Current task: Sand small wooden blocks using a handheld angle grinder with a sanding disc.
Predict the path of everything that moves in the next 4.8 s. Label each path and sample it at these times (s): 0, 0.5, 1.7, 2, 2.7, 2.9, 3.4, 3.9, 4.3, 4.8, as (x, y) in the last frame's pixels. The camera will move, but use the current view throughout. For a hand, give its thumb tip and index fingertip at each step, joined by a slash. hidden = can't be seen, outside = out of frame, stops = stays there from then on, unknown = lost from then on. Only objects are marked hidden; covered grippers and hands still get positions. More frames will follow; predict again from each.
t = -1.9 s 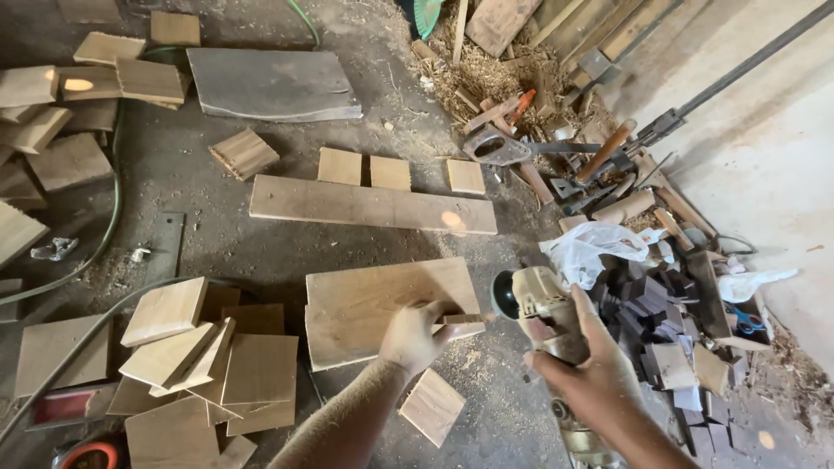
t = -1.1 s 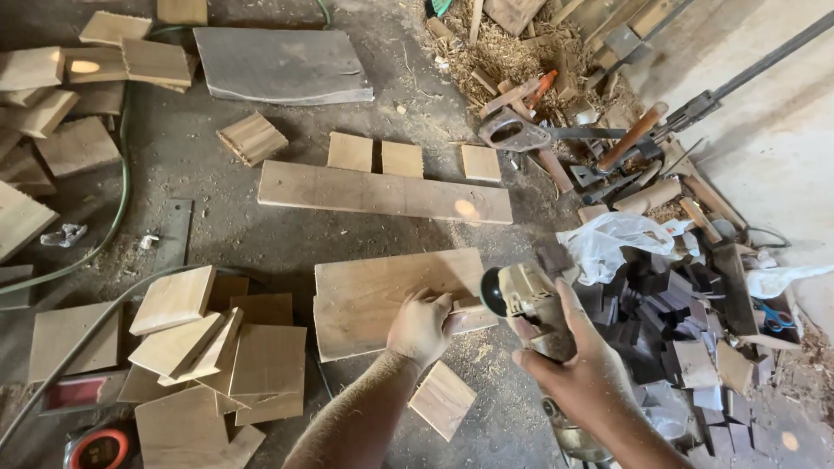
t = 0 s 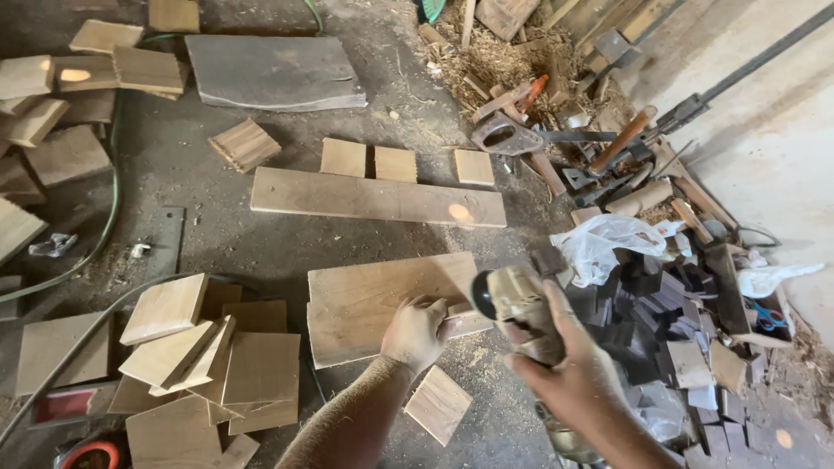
angle grinder with sanding disc: (540, 340) (553, 340) (585, 343) (575, 341) (547, 335) (539, 333) (503, 335) (570, 338) (564, 345) (514, 330)
small square wooden block: (459, 314) (461, 310) (458, 309) (458, 300) (457, 307) (457, 307) (450, 314) (460, 306) (439, 293) (449, 303)
left hand: (452, 321)/(452, 312) (452, 319)/(452, 312) (444, 323)/(447, 303) (443, 309)/(461, 292) (449, 314)/(442, 299) (449, 314)/(442, 305) (446, 315)/(441, 309) (447, 318)/(444, 303) (432, 303)/(420, 255) (435, 330)/(434, 313)
right hand: (510, 361)/(556, 279) (522, 359)/(567, 283) (553, 364)/(609, 295) (543, 360)/(597, 287) (516, 355)/(565, 282) (511, 356)/(556, 278) (479, 366)/(517, 274) (538, 353)/(593, 279) (531, 358)/(586, 287) (488, 338)/(534, 269)

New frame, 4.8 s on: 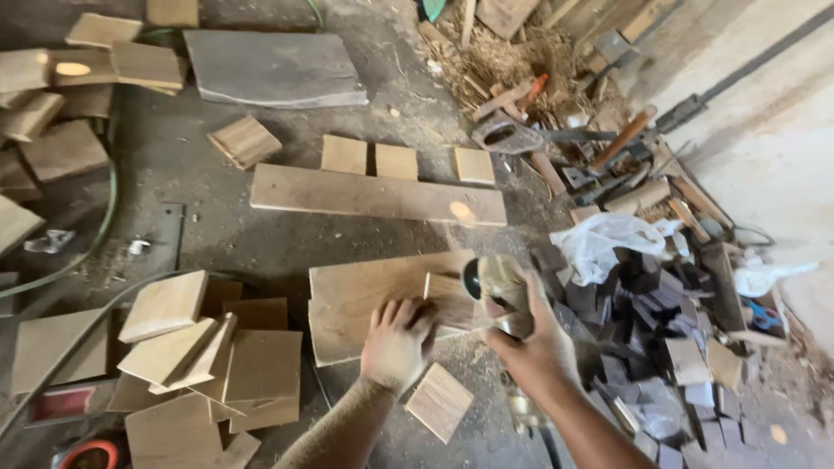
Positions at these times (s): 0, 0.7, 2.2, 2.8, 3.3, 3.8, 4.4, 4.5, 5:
angle grinder with sanding disc: (513, 323) (487, 313) (486, 326) (514, 327) (528, 340) (529, 336) (524, 331) (522, 330) (509, 318)
left hand: (435, 325)/(434, 308) (439, 314)/(434, 313) (436, 320)/(435, 314) (435, 324)/(433, 312) (439, 321)/(438, 293) (452, 339)/(439, 280) (442, 333)/(452, 312) stops
right hand: (488, 332)/(533, 263) (461, 323)/(497, 266) (471, 340)/(506, 277) (496, 334)/(530, 273) (504, 352)/(555, 294) (506, 351)/(558, 293) (501, 343)/(553, 286) (497, 342)/(551, 284) (488, 324)/(537, 271)

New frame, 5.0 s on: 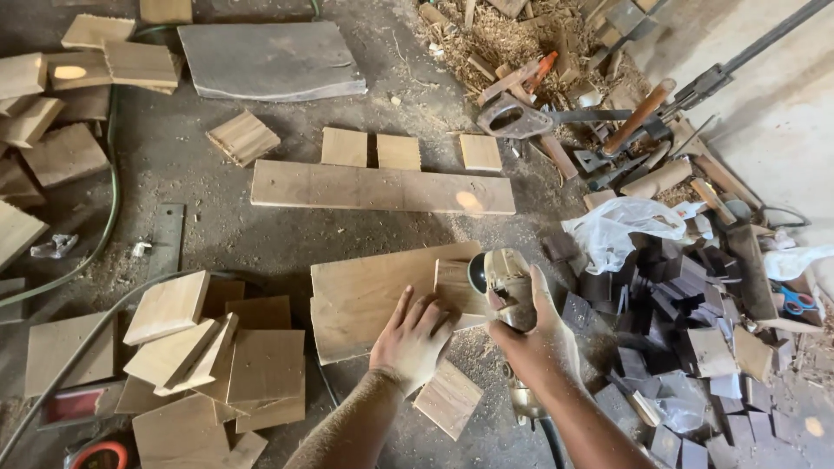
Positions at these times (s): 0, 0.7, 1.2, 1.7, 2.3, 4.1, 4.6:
angle grinder with sanding disc: (516, 317) (483, 304) (479, 302) (508, 310) (635, 348) (636, 388) (647, 394)
small square wooden block: (460, 287) (446, 283) (446, 284) (454, 283) (454, 282) (337, 289) (269, 282)
left hand: (450, 332)/(453, 308) (447, 326)/(450, 311) (448, 324)/(447, 313) (445, 327)/(449, 310) (452, 328)/(447, 300) (353, 284)/(368, 275) (450, 410)/(433, 353)
right hand: (493, 323)/(544, 266) (455, 310)/(494, 251) (454, 312)/(488, 255) (475, 319)/(515, 263) (599, 362)/(660, 287) (612, 412)/(659, 339) (625, 413)/(672, 342)

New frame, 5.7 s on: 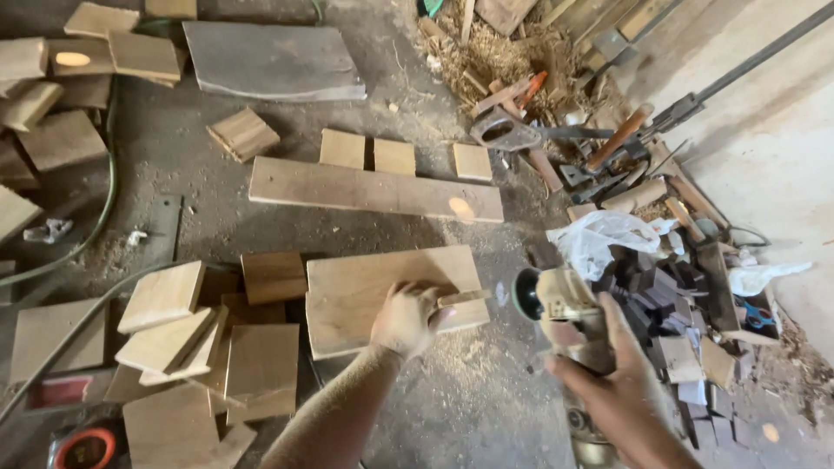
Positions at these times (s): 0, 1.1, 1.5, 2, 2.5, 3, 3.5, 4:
angle grinder with sanding disc: (584, 349) (521, 333) (512, 337) (515, 335) (539, 335) (522, 339) (534, 336) (551, 331)
right hand: (549, 367)/(604, 297) (497, 359)/(534, 278) (491, 365)/(528, 280) (492, 364)/(529, 275) (510, 361)/(551, 278) (497, 361)/(537, 279) (508, 362)/(553, 281) (521, 345)/(555, 269)

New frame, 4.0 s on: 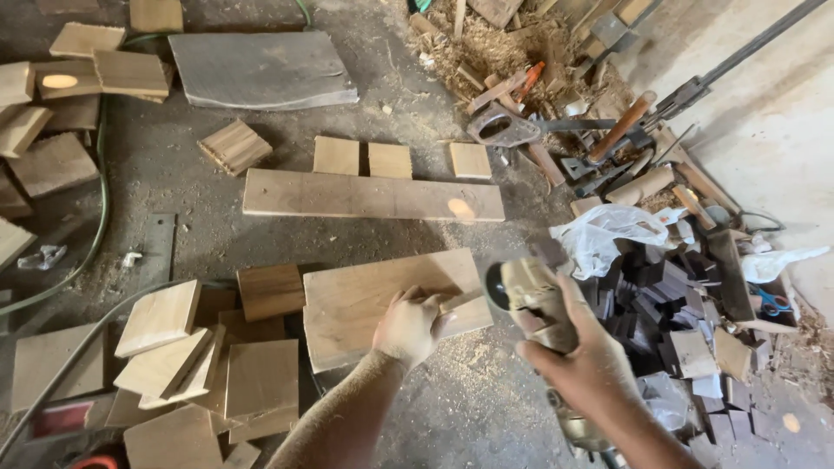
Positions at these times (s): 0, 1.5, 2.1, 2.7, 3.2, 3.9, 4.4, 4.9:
angle grinder with sanding disc: (551, 332) (556, 328) (523, 332) (546, 331) (557, 333) (564, 335) (621, 368) (637, 376)
small square wooden block: (456, 305) (467, 307) (457, 311) (462, 307) (467, 305) (469, 300) (479, 303) (483, 294)
left hand: (447, 313)/(449, 305) (456, 312)/(454, 299) (452, 313)/(452, 301) (450, 313)/(451, 301) (454, 311)/(450, 303) (452, 312)/(453, 303) (457, 315)/(473, 278) (468, 299)/(470, 279)
right hand: (520, 347)/(555, 267) (526, 351)/(575, 273) (495, 358)/(539, 271) (517, 355)/(562, 273) (528, 353)/(575, 277) (533, 346)/(581, 268) (593, 389)/(638, 320) (605, 395)/(651, 321)

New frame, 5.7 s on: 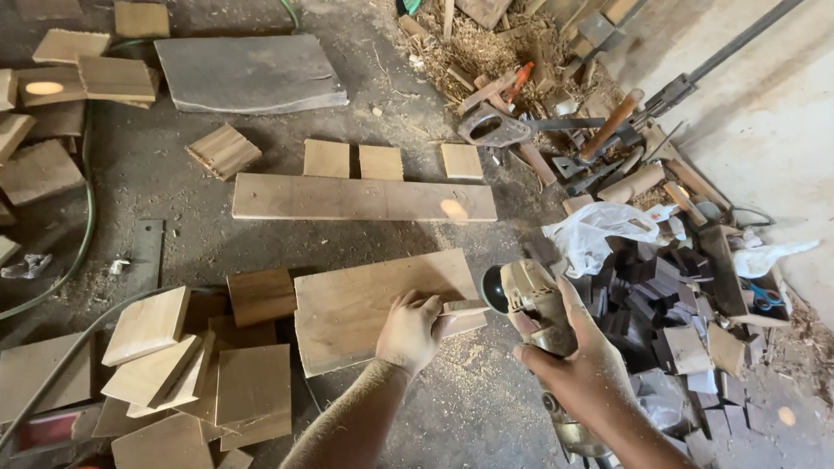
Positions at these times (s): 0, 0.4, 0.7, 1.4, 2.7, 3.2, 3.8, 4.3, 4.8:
angle grinder with sanding disc: (550, 334) (534, 330) (508, 334) (544, 330) (557, 334) (508, 340) (599, 351) (620, 360) (569, 344)
small square wooden block: (460, 311) (455, 311) (449, 313) (457, 309) (463, 310) (455, 318) (471, 309) (493, 302) (474, 317)
left hand: (449, 313)/(446, 309) (445, 313)/(444, 307) (445, 313)/(442, 305) (444, 314)/(445, 307) (448, 313)/(446, 310) (450, 313)/(448, 306) (448, 320)/(451, 287) (486, 299)/(484, 300) (461, 316)/(462, 302)
right hand: (520, 356)/(567, 278) (506, 355)/(549, 274) (482, 363)/(523, 277) (512, 354)/(561, 276) (528, 357)/(576, 281) (486, 370)/(527, 281) (569, 370)/(621, 303) (586, 380)/(635, 308) (538, 360)/(589, 287)

